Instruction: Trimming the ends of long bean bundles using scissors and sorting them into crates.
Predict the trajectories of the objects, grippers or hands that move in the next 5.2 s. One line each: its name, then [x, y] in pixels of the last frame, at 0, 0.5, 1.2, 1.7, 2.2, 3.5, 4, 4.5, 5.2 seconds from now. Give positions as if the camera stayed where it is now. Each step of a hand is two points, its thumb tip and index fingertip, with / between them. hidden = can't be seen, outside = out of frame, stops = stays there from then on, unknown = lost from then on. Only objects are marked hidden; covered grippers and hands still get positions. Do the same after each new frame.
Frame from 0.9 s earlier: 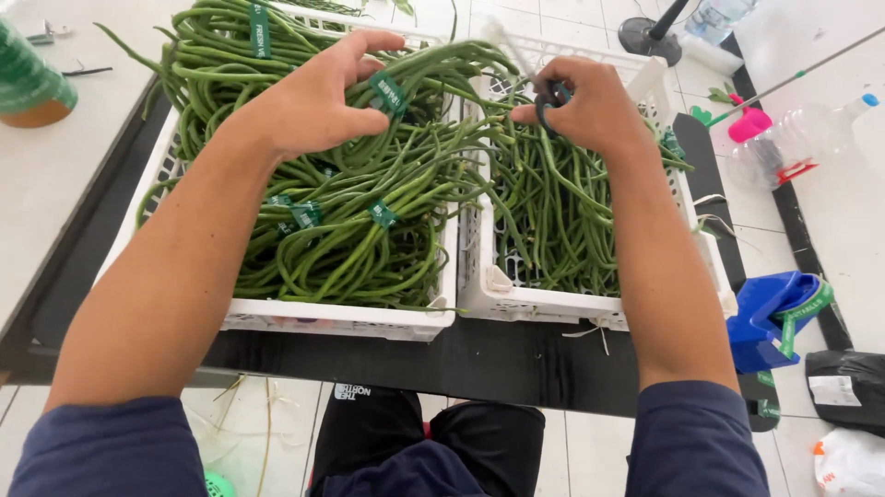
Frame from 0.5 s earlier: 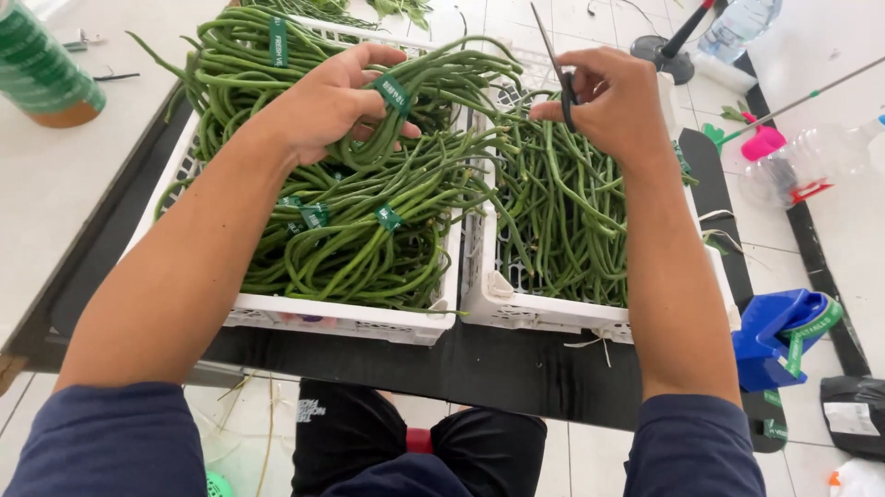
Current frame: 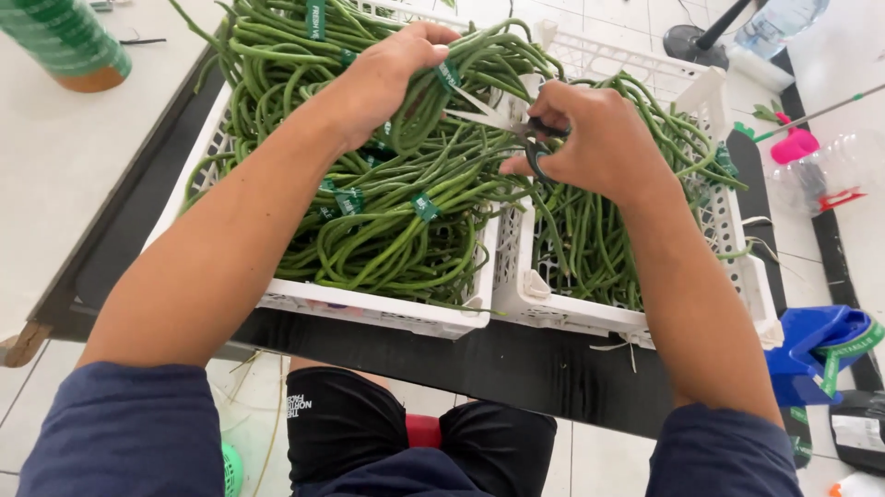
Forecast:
black-handled scissors: [517, 128] [518, 131] [513, 150] [542, 103] [560, 128] hidden hidden [735, 154] [721, 174]
bundle of long beans: [456, 75] [476, 79] [487, 106] [478, 107] [481, 137] hidden [630, 132] [639, 151] [624, 163]
green tape band: [447, 75] [456, 102] [461, 126] [469, 113] [478, 127] hidden hidden hidden hidden
left hand: [435, 46]/[460, 43] [461, 58]/[447, 38] [479, 102]/[480, 109] [504, 139]/[485, 92] [496, 174]/[492, 97] unknown
right hand: [505, 178]/[540, 124] [511, 166]/[547, 131] [526, 163]/[532, 143] [522, 147]/[542, 116] [498, 127]/[541, 132] unknown

